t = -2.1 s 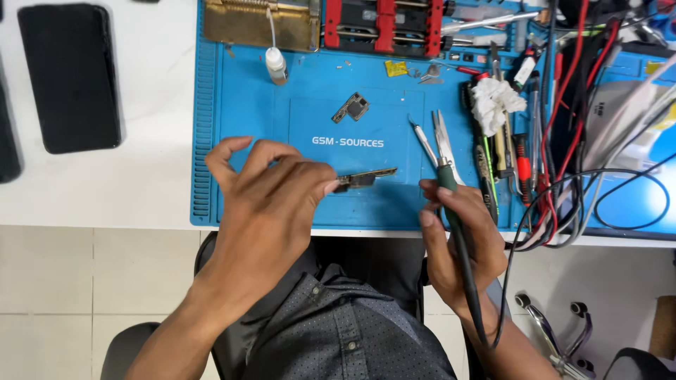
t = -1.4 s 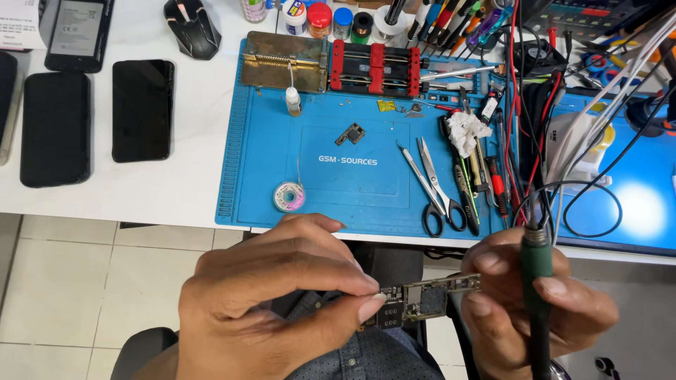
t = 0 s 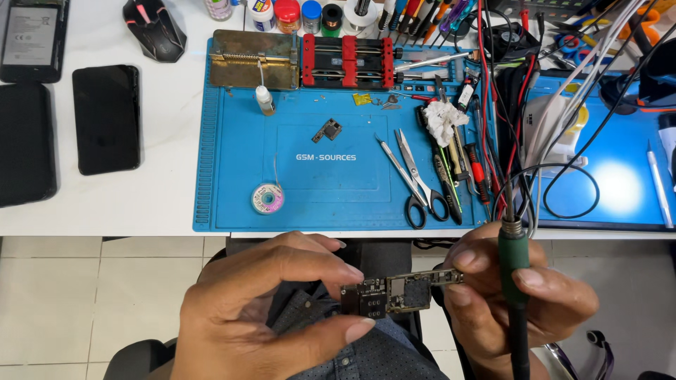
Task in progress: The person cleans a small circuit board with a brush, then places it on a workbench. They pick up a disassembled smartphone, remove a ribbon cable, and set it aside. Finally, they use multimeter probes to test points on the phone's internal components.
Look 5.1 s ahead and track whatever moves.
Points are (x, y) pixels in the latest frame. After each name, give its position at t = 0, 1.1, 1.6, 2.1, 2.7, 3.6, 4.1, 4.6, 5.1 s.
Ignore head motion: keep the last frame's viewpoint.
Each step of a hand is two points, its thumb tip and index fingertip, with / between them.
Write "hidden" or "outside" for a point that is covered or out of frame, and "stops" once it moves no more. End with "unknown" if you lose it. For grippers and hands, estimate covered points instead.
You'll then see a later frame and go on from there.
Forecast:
long narrow phone circuit board: (399, 293) (296, 208) (234, 214) (240, 209) (256, 219) (154, 179) (209, 207) (314, 215) (323, 220)
green and black soldering iron: (515, 280) (656, 98) hidden hidden hidden hidden hidden hidden hidden
black cleaning brush: (440, 169) (440, 169) (440, 169) (440, 169) (434, 148) (381, 91) (326, 32) (374, 248) (349, 254)
left hand: (373, 324)/(350, 280) (280, 229)/(273, 201) (229, 232)/(221, 223) (230, 232)/(223, 225) (250, 245)/(247, 227) (151, 211)/(144, 195) (202, 237)/(198, 217) (300, 246)/(291, 227) (305, 259)/(293, 243)
right hand: (463, 284)/(527, 281) (655, 25)/outside unknown

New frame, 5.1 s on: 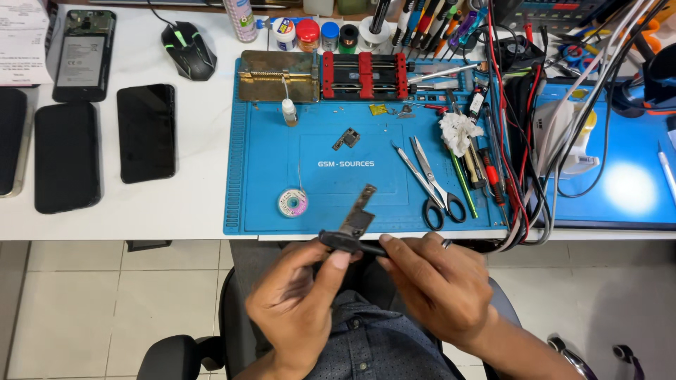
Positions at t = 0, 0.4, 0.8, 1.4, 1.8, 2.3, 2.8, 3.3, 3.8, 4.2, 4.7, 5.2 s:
long narrow phone circuit board: (356, 217) (323, 228) (303, 238) (339, 256) (338, 255) (319, 258) (328, 258) (331, 256) (335, 254) (341, 255) (343, 260) (332, 260)
black cleaning brush: (380, 249) (360, 259) (383, 261) (406, 272) (392, 310) (430, 264) (406, 255) (414, 250) (429, 269) (421, 212) (442, 221) (387, 252)
left hand: (340, 254)/(329, 239) (311, 267)/(296, 251) (299, 275)/(284, 259) (328, 288)/(319, 269) (327, 288)/(313, 269) (312, 283)/(298, 265) (318, 285)/(305, 270) (320, 285)/(307, 268) (321, 285)/(310, 267) (325, 285)/(317, 268) (331, 287)/(318, 271) (325, 286)/(310, 271)
right hand: (392, 261)/(391, 238) (371, 271)/(371, 246) (387, 269)/(388, 247) (407, 276)/(415, 255) (398, 310)/(400, 286) (423, 269)/(420, 248) (402, 266)/(398, 239) (412, 256)/(407, 237) (424, 276)/(417, 244) (422, 239)/(428, 212) (434, 228)/(437, 208) (389, 247)/(397, 230)

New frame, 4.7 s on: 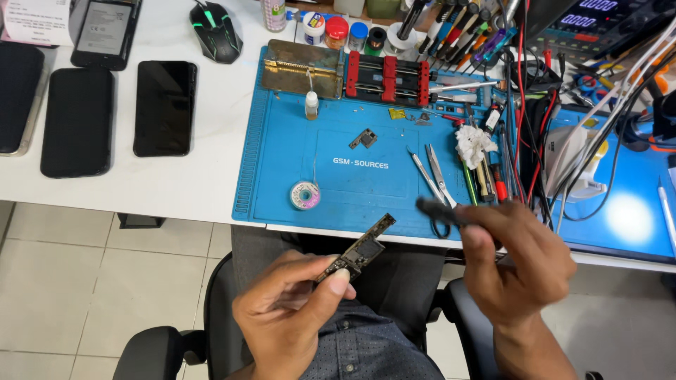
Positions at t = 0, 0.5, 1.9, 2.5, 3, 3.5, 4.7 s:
long narrow phone circuit board: (359, 250) (348, 248) (358, 229) (333, 209) (306, 191) (309, 205) (315, 210)
black cleaning brush: (463, 221) (403, 246) (390, 252) (454, 36) hidden hidden (391, 254)
left hand: (344, 275)/(333, 258) (339, 274)/(326, 257) (345, 261)/(336, 250) (323, 234)/(315, 219) (302, 221)/(289, 203) (296, 231)/(287, 208) (304, 242)/(289, 219)
right hand: (457, 227)/(458, 208) (409, 241)/(416, 226) (393, 252)/(405, 239) (452, 57)/(459, 41) unknown

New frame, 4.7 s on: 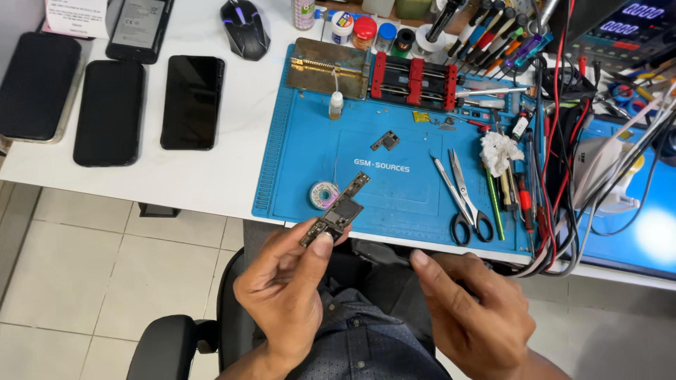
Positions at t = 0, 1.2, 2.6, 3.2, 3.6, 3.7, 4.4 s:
long narrow phone circuit board: (337, 213) (352, 228) (357, 242) (360, 231) (359, 232) (370, 251) (413, 312)
black cleaning brush: (412, 262) (396, 268) (444, 254) (421, 225) (407, 234) (512, 190) (579, 304)
left hand: (325, 245)/(311, 222) (331, 252)/(324, 236) (334, 263)/(328, 246) (347, 256)/(337, 240) (347, 257)/(336, 239) (355, 270)/(346, 249) (390, 324)/(380, 286)
right hand: (427, 277)/(418, 254) (424, 267)/(418, 259) (455, 230)/(465, 223) (433, 228)/(436, 215) (420, 238)/(421, 226) (496, 200)/(501, 173) (455, 304)/(466, 274)

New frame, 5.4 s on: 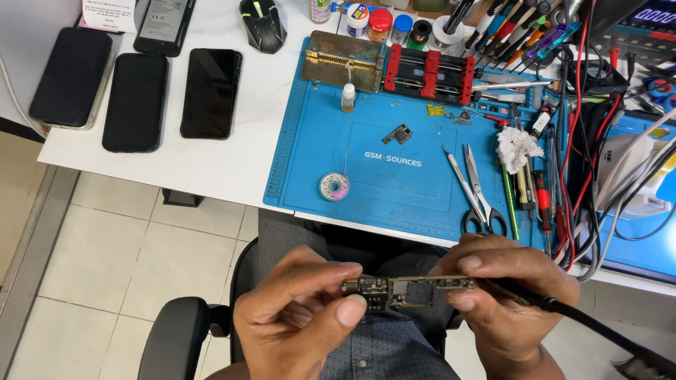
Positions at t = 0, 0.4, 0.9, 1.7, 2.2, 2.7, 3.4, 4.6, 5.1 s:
long narrow phone circuit board: (405, 290) (402, 289) (397, 279) (397, 283) (356, 260) (343, 261) (339, 256) (340, 236) (345, 235)
black cleaning brush: (565, 310) (565, 308) (558, 311) (556, 307) (453, 265) (435, 284) (428, 280) (407, 272) (386, 285)
left hand: (358, 299)/(350, 266) (354, 297)/(347, 264) (348, 279)/(341, 247) (360, 298)/(347, 251) (333, 285)/(312, 257) (321, 287)/(299, 260) (316, 285)/(296, 258) (313, 260)/(300, 236) (319, 259)/(307, 236)
right hand: (453, 290)/(467, 260) (459, 282)/(471, 253) (451, 283)/(465, 258) (454, 276)/(465, 252) (439, 276)/(428, 230) (418, 287)/(410, 251) (411, 286)/(408, 254) (395, 278)/(400, 260) (380, 283)/(389, 271)

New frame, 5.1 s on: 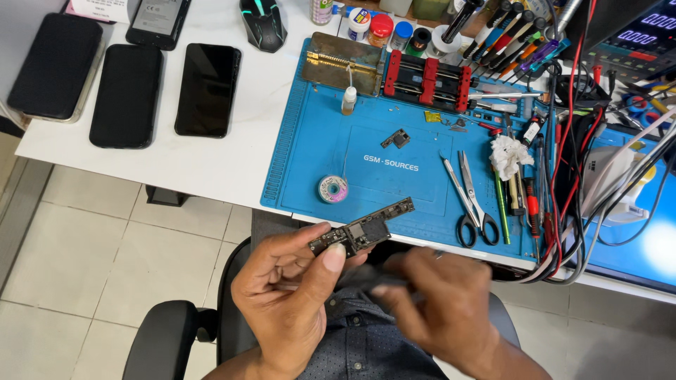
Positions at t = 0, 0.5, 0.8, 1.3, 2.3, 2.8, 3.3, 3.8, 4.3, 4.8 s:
long narrow phone circuit board: (361, 231) (368, 234) (374, 235) (373, 238) (376, 225) (377, 217) (360, 222) (359, 225) (358, 222) (336, 214)
black cleaning brush: (396, 282) (474, 353) (430, 327) (485, 349) (414, 261) (419, 263) (386, 254) (407, 224) (406, 228) (453, 197)
left hand: (336, 254)/(323, 231) (342, 254)/(330, 230) (348, 254)/(336, 231) (345, 258)/(335, 232) (348, 250)/(337, 227) (355, 246)/(341, 223) (332, 248)/(317, 227) (342, 254)/(328, 243) (342, 263)/(338, 262) (308, 229)/(302, 211)
right hand: (392, 280)/(398, 268) (443, 326)/(436, 278) (406, 311)/(419, 256) (453, 337)/(449, 293) (421, 272)/(403, 252) (420, 271)/(400, 250) (399, 271)/(384, 253) (413, 236)/(414, 221) (418, 225)/(421, 210) (457, 202)/(453, 211)

